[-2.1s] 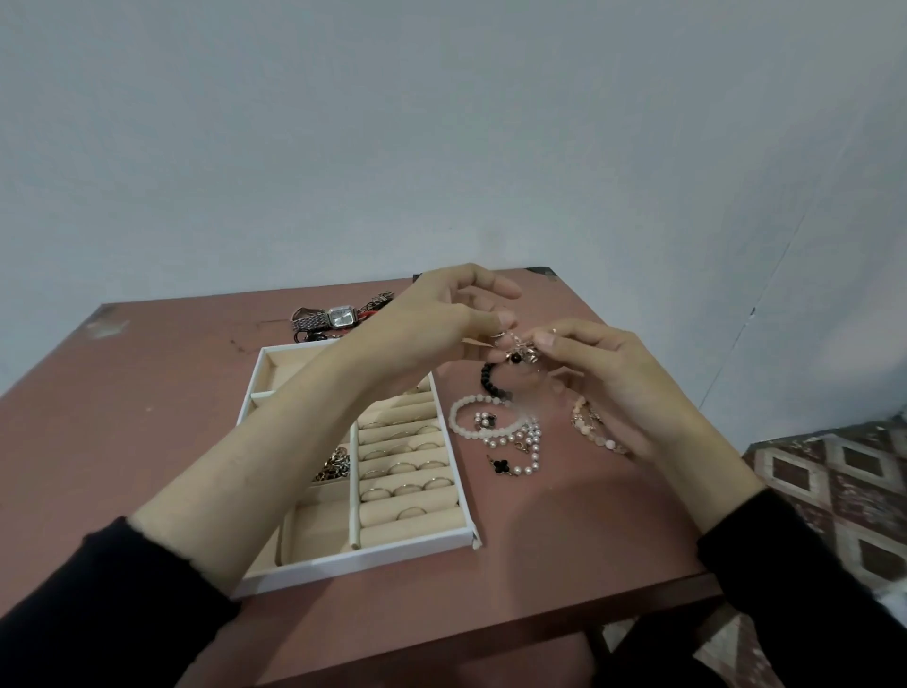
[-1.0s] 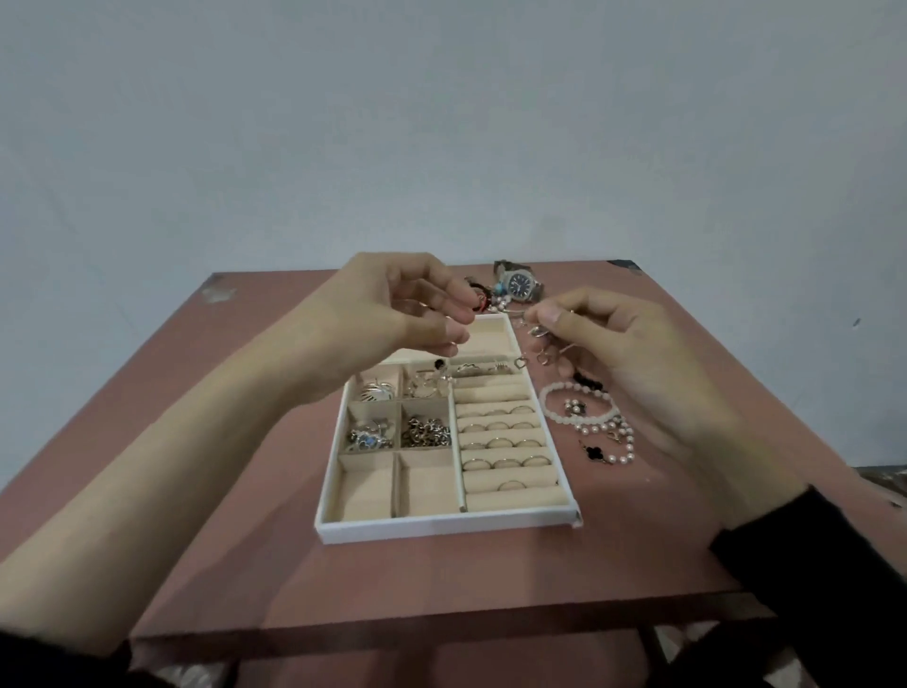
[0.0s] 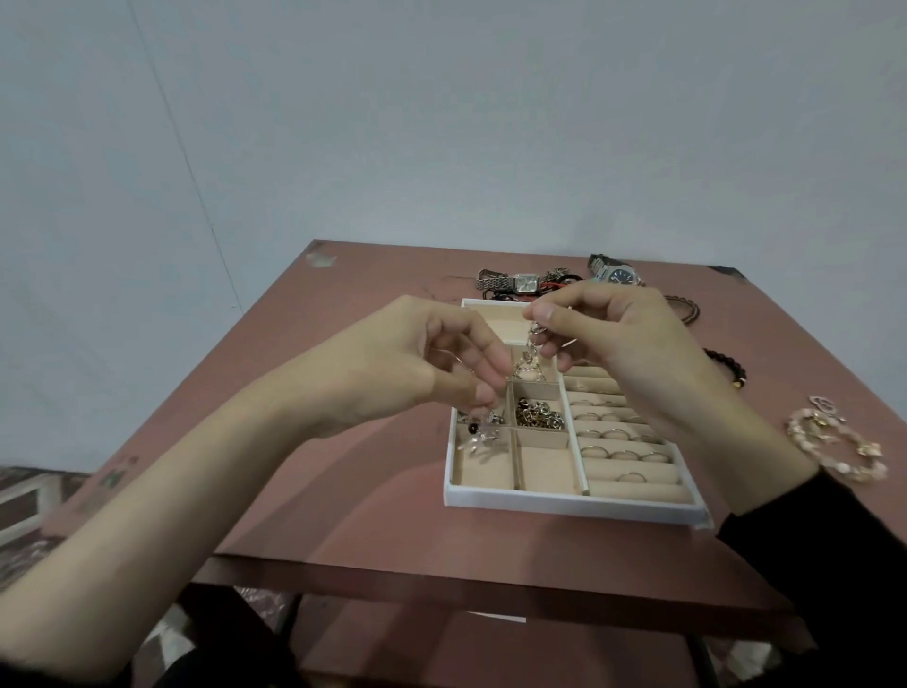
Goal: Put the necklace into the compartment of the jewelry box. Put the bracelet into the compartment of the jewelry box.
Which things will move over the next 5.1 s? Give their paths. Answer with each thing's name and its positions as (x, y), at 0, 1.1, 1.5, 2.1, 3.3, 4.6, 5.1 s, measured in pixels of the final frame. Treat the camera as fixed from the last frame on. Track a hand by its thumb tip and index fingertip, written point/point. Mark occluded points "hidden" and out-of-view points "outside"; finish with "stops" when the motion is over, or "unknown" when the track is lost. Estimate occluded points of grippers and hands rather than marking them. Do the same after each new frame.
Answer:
small silver jewelry piece with black bead: (478, 428) (476, 464) stops
silver jewelry piece with dangling charms: (539, 339) (529, 368) (469, 472) stops
pearl necklace with black clover: (724, 441) (724, 441) (724, 441) hidden (735, 406) (592, 304) (501, 350)
left hand: (485, 403)/(509, 381) (441, 323)/(458, 295) (436, 326)/(455, 293) (582, 325)/(606, 308) (739, 319)/(732, 325) (556, 203)/(570, 207) (481, 333)/(491, 337)
right hand: (531, 313)/(522, 316) (519, 345)/(511, 353) (461, 442)/(453, 451) (609, 380)/(591, 380) (747, 475)/(730, 453) (637, 211)/(644, 212) (528, 263)/(532, 265)

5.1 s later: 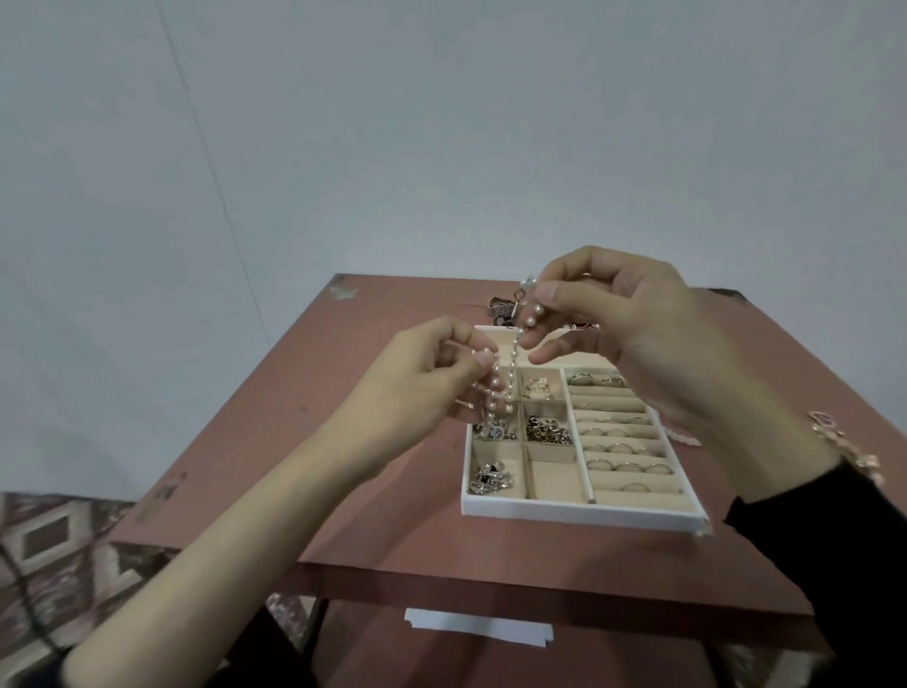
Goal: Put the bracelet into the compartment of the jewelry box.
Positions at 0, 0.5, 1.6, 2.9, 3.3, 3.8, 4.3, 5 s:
pearl necklace with black clover: (510, 372) (522, 381) (522, 391) (495, 473) stops
pink bead bracelet with gold charms: (855, 452) (855, 452) (855, 452) (855, 452) (855, 452) (855, 449) (811, 368) (734, 329)
heart-shaped silver pendant: (823, 420) (823, 420) (823, 420) (823, 420) (823, 420) (823, 420) (818, 418) (760, 387)
left hand: (492, 356)/(501, 360) (510, 405)/(515, 407) (516, 426)/(518, 431) (581, 362)/(597, 361) (799, 426)/(815, 412) (850, 448)/(823, 439) (822, 337)/(811, 339) (739, 293)/(733, 297)
right hand: (531, 295)/(534, 298) (544, 284)/(551, 286) (555, 288)/(558, 292) (601, 406)/(591, 406) (844, 393)/(832, 398) (864, 402)/(843, 386) (815, 415)/(821, 422) (794, 385)/(785, 403)

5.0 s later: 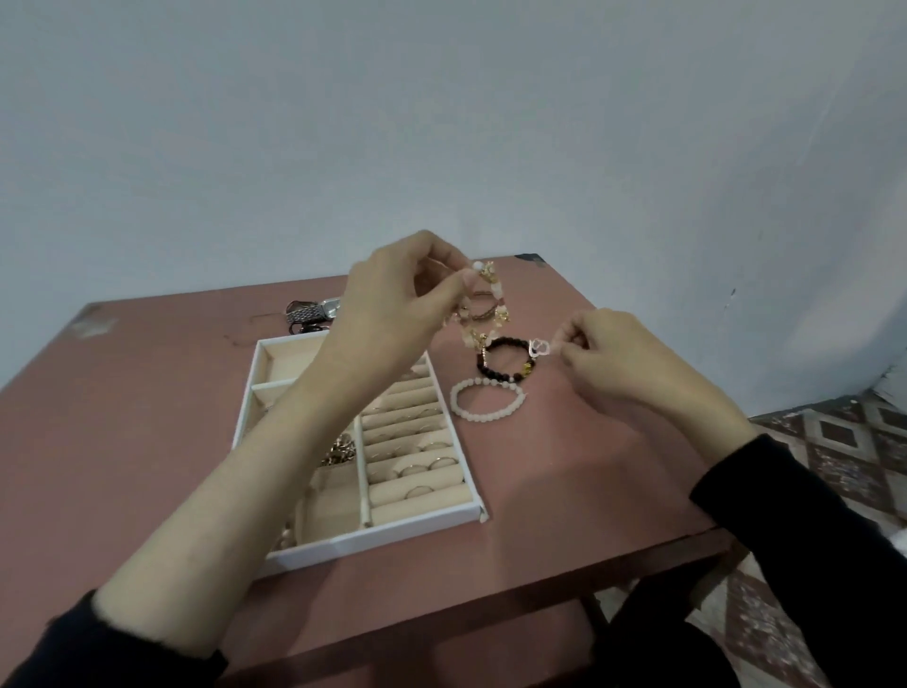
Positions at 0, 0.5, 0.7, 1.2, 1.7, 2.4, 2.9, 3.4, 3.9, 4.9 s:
pink bead bracelet with gold charms: (479, 304) (243, 325) (213, 325) (231, 342) (250, 377) (265, 409) (262, 411) (270, 412) stops
heart-shaped silver pendant: (539, 348) (290, 406) (261, 457) (264, 465) stops
black bead bracelet with gold charm: (506, 359) (506, 359) (506, 359) (506, 359) (506, 359) (506, 359) (506, 359) (506, 359) (506, 359) (489, 348)
left hand: (476, 267)/(474, 271) (227, 278)/(230, 278) (191, 278)/(196, 278) (211, 294)/(215, 296) (240, 338)/(240, 339) (263, 383)/(265, 364) (251, 403)/(258, 390) (282, 398)/(284, 390) (291, 404)/(288, 393) (492, 404)/(484, 401)
right hand: (564, 340)/(558, 359) (301, 390)/(297, 409) (275, 434)/(274, 452) (301, 371)/(289, 373) (311, 354)/(299, 354) (279, 395)/(269, 397) (310, 377)/(294, 386) (312, 415)/(323, 422) (322, 399)/(314, 392) (505, 341)/(509, 344)

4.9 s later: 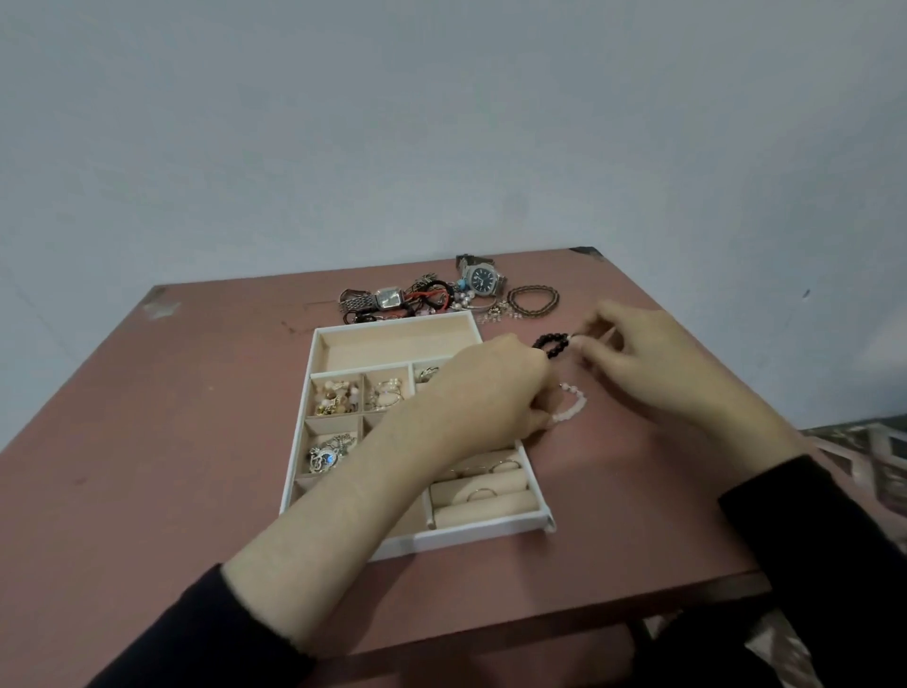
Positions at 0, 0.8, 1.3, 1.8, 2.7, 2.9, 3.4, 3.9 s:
black bead bracelet with gold charm: (553, 346) (409, 373) (337, 420) (362, 426) (375, 443) stops
white bead bracelet: (558, 403) (344, 329) (294, 355) (296, 358) (283, 367) (286, 368) (289, 399) (313, 499)
left hand: (557, 407)/(546, 403) (334, 283)/(335, 282) (283, 304)/(285, 307) (283, 309)/(286, 311) (275, 316)/(278, 318) (276, 320)/(279, 320) (285, 346)/(293, 346) (332, 457)/(324, 449)
right hand: (570, 340)/(575, 344) (428, 323)/(421, 306) (373, 367)/(359, 352) (390, 385)/(365, 380) (393, 418)/(358, 417) (396, 428)/(370, 428) (383, 394)/(359, 385) (397, 372)/(374, 363)

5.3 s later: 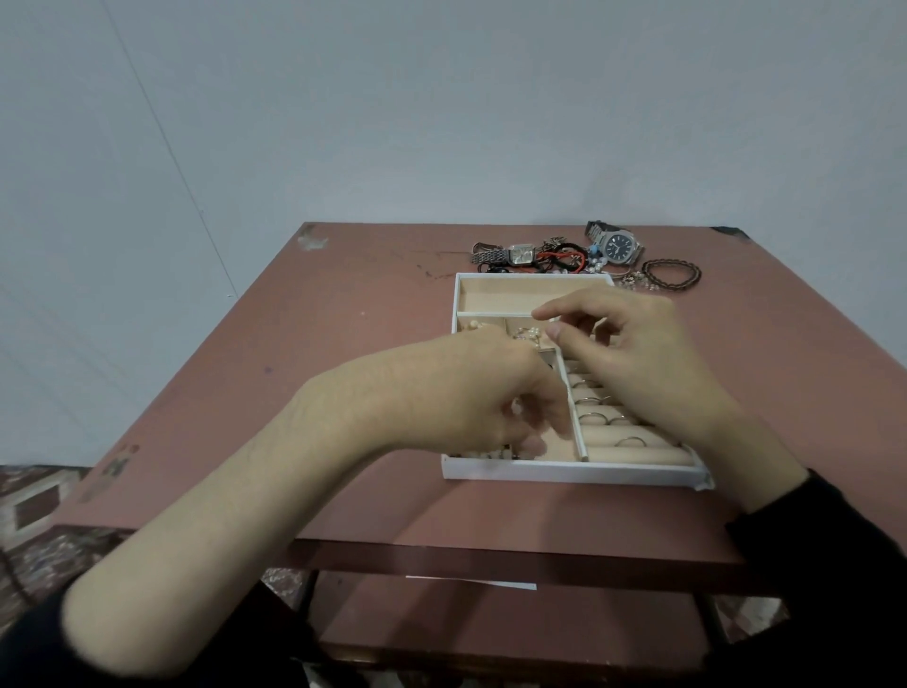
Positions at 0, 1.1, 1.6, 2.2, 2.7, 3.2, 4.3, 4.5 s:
white bead bracelet: hidden (478, 427) (538, 374) (554, 448) (550, 443) (546, 437) stops
left hand: (543, 442)/(576, 431) (490, 387)/(510, 392) (543, 320)/(563, 331) (536, 425)/(568, 441) (597, 456)/(588, 445) (550, 421)/(565, 410) (605, 246)/(621, 247) (618, 256)/(621, 254)
right hand: (547, 325)/(528, 319) (548, 327)/(529, 322) (546, 324)/(530, 325) (584, 293)/(563, 276) (591, 290)/(571, 276) (590, 292)/(568, 275) (674, 256)/(657, 256) (644, 276)/(637, 272)

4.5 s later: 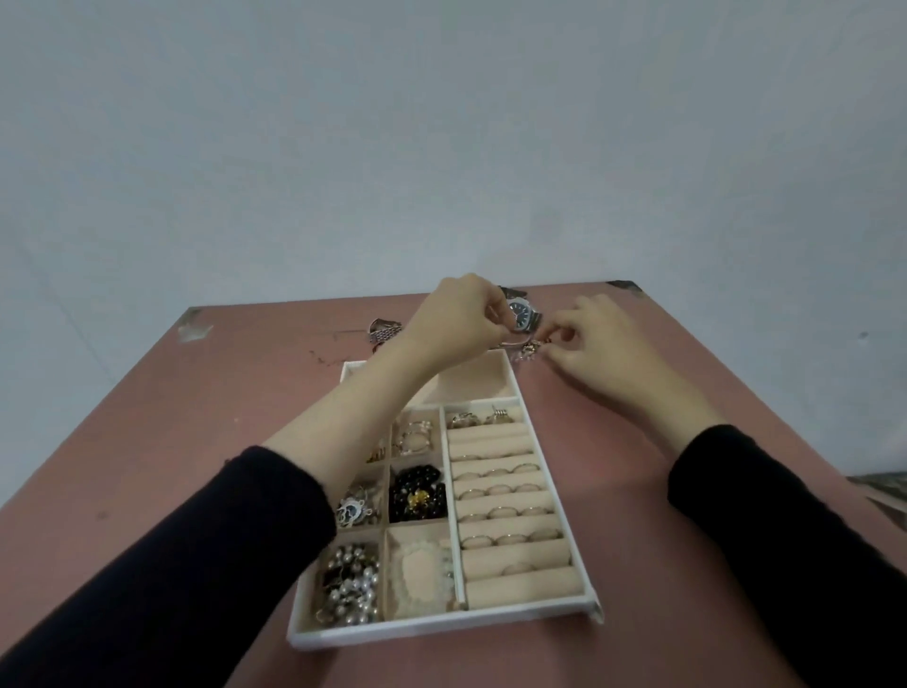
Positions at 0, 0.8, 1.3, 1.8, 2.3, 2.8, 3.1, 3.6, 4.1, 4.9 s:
thin silver charm chain: (529, 350) (584, 326) (596, 324) (537, 346) (429, 527) (419, 568) stops
small rhinestone jewelry piece: (504, 338) (528, 348) (492, 344) (441, 339) (392, 417) (400, 458) (419, 546) (419, 558) stops
brown bead bracelet: (567, 340) (567, 340) (567, 340) (567, 340) (567, 340) (567, 340) (567, 340) (567, 340) (554, 336) (542, 322)
red cord bracelet: (456, 333) (456, 333) (456, 333) (456, 333) (456, 333) (456, 333) (456, 333) (456, 333) (463, 329) (475, 322)
left hand: (508, 332)/(512, 329) (525, 356)/(518, 340) (540, 346)/(527, 335) (446, 310)/(460, 311) (380, 417)/(392, 408) (390, 466)/(405, 458) (414, 527)/(431, 531) (420, 485)/(440, 489) (464, 338)/(477, 331) (486, 344)/(459, 344)
right hand: (541, 346)/(534, 341) (583, 298)/(578, 299) (596, 299)/(594, 285) (532, 313)/(527, 294) (412, 499)/(384, 477) (430, 453)/(405, 456) (500, 391)/(482, 377) (548, 360)/(530, 349) (550, 340)/(552, 333) (561, 289)/(556, 291)

